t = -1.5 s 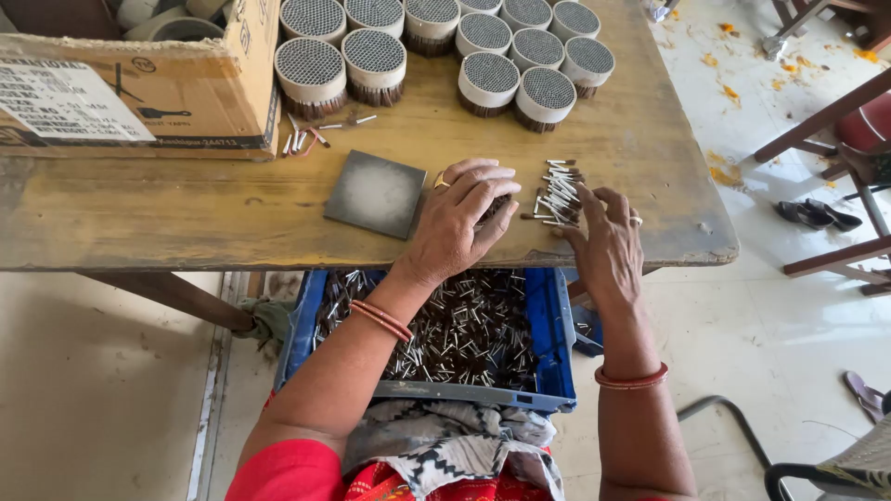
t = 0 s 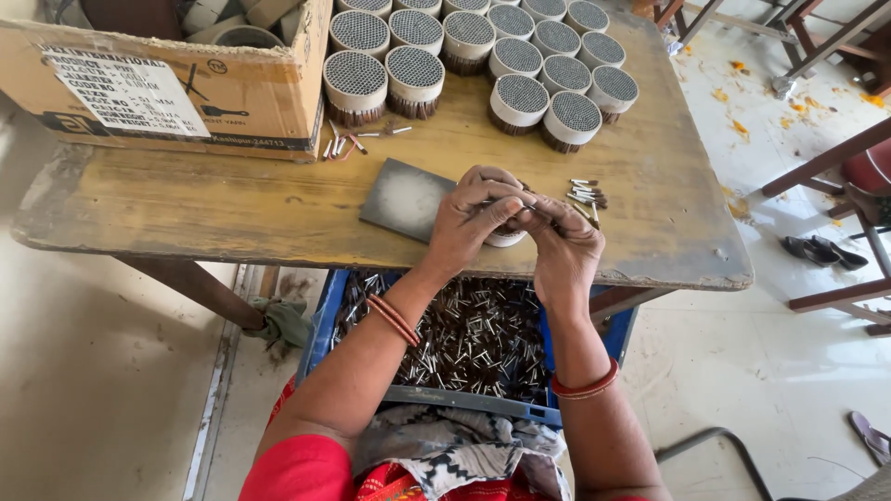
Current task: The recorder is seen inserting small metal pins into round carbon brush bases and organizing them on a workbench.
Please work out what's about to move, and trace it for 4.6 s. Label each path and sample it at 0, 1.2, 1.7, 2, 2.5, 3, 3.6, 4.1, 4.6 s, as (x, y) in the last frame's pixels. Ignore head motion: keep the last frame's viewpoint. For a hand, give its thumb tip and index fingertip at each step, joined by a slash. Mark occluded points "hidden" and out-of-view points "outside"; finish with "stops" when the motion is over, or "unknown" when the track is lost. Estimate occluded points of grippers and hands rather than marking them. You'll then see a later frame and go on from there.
white ring packed with brown bristle pins: (507, 223) (517, 214) (517, 218) (520, 221) (519, 221) (512, 222) (516, 207) (506, 193) (504, 213)
left hand: (515, 205)/(524, 199) (529, 257)/(514, 152) (526, 266)/(520, 162) (523, 269)/(523, 177) (529, 271)/(529, 174) (526, 251)/(507, 159) (531, 242)/(502, 161) (525, 221)/(476, 153) (530, 246)/(492, 141)
right hand: (523, 214)/(529, 197) (547, 247)/(523, 239) (534, 257)/(513, 241) (539, 252)/(516, 238) (541, 241)/(523, 237) (497, 265)/(516, 179) (552, 195)/(544, 129) (521, 214)/(536, 148) (493, 242)/(522, 160)

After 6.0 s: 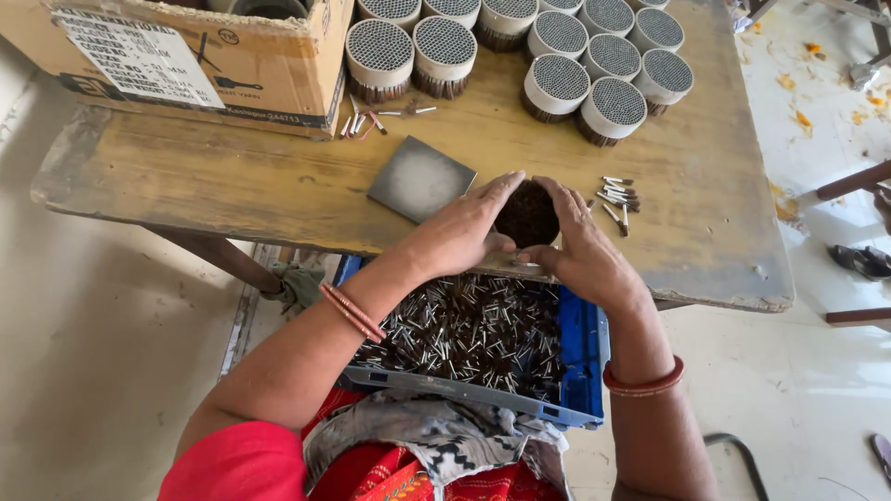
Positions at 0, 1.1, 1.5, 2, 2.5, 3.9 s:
left hand: (510, 245)/(518, 169) (535, 252)/(535, 175) (533, 250)/(534, 173) (541, 271)/(517, 145) (544, 247)/(500, 141) (538, 247)/(491, 129)
right hand: (523, 260)/(539, 182) (538, 252)/(528, 218) (545, 248)/(525, 218) (590, 222)/(603, 166) (522, 238)/(559, 163) (614, 215)/(645, 123)

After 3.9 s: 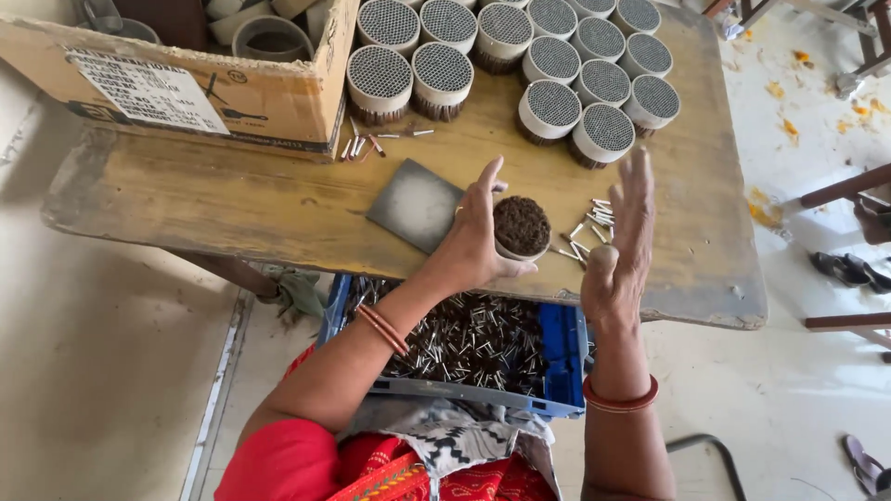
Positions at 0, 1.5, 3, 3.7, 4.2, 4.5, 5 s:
left hand: (534, 273)/(490, 158) (531, 268)/(512, 163) (529, 280)/(480, 162) (530, 274)/(480, 164) (509, 248)/(513, 182) (500, 240)/(517, 182) (475, 242)/(476, 192)
right hand: (609, 259)/(643, 162) (474, 307)/(521, 206) (581, 258)/(653, 156) (545, 265)/(606, 162) (525, 253)/(535, 183) (519, 255)/(531, 180) (518, 259)/(535, 202)

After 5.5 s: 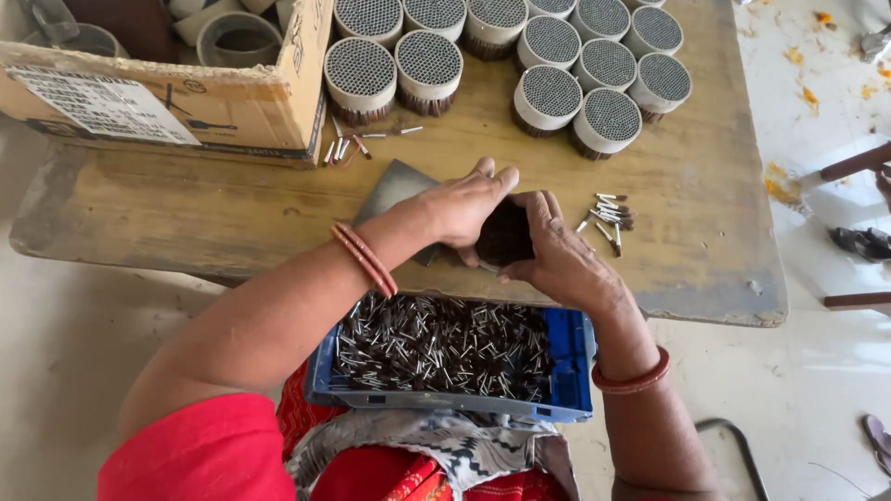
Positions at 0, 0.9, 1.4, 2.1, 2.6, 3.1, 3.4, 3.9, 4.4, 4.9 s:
white ring packed with brown bristle pins: (504, 235) (505, 226) (500, 226) (491, 239) (429, 237) (447, 244) (445, 254) (445, 248) (445, 254) (439, 262)
left hand: (466, 263)/(511, 179) (514, 179)/(512, 185) (476, 258)/(498, 193) (490, 282)/(486, 200) (448, 274)/(409, 207) (466, 280)/(443, 207) (466, 288)/(434, 213) (465, 287)/(412, 191) (465, 289)/(433, 223) (464, 303)/(407, 204)
right hand: (499, 278)/(515, 198) (498, 272)/(524, 188) (500, 266)/(514, 198) (507, 278)/(523, 213) (390, 328)/(377, 306) (448, 280)/(451, 251) (446, 278)/(451, 253) (449, 280)/(454, 260) stops

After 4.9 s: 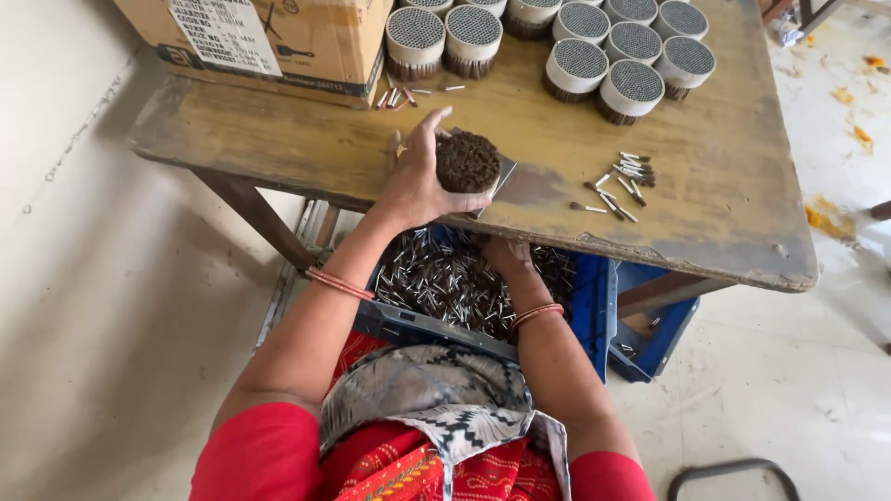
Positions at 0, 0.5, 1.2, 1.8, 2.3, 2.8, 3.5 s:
white ring packed with brown bristle pins: (468, 164) (482, 152) (483, 167) (479, 169) (470, 164) (484, 148) (488, 155)
left hand: (488, 204)/(443, 108) (499, 186)/(473, 115) (503, 204)/(486, 126) (499, 208)/(478, 132) (487, 200)/(443, 114) (501, 178)/(466, 113) (502, 188)/(476, 126)
right hand: (476, 230)/(479, 211) (476, 228)/(482, 208) (476, 228)/(479, 215) (478, 221)/(481, 205) (477, 231)/(482, 211) (476, 229)/(482, 210) (464, 245)/(474, 214)

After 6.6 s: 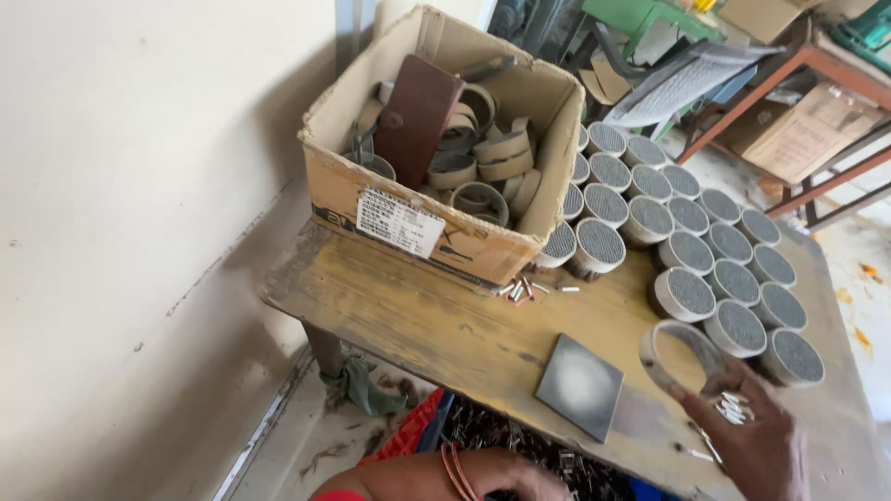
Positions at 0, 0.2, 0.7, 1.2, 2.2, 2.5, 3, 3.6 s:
empty white ring: (681, 359) (662, 442) (634, 447) (686, 439) stops
handful of bristle pins: hidden hidden hidden hidden outside (601, 481) outside outside
left hand: outside outside outside outside outside/(553, 500) (598, 490)/(581, 481) outside outside/(609, 488)
right hand: (672, 394)/(698, 394) (656, 476)/(685, 465) (637, 493)/(664, 483) outside/(633, 496) outside outside/(608, 497) outside outside

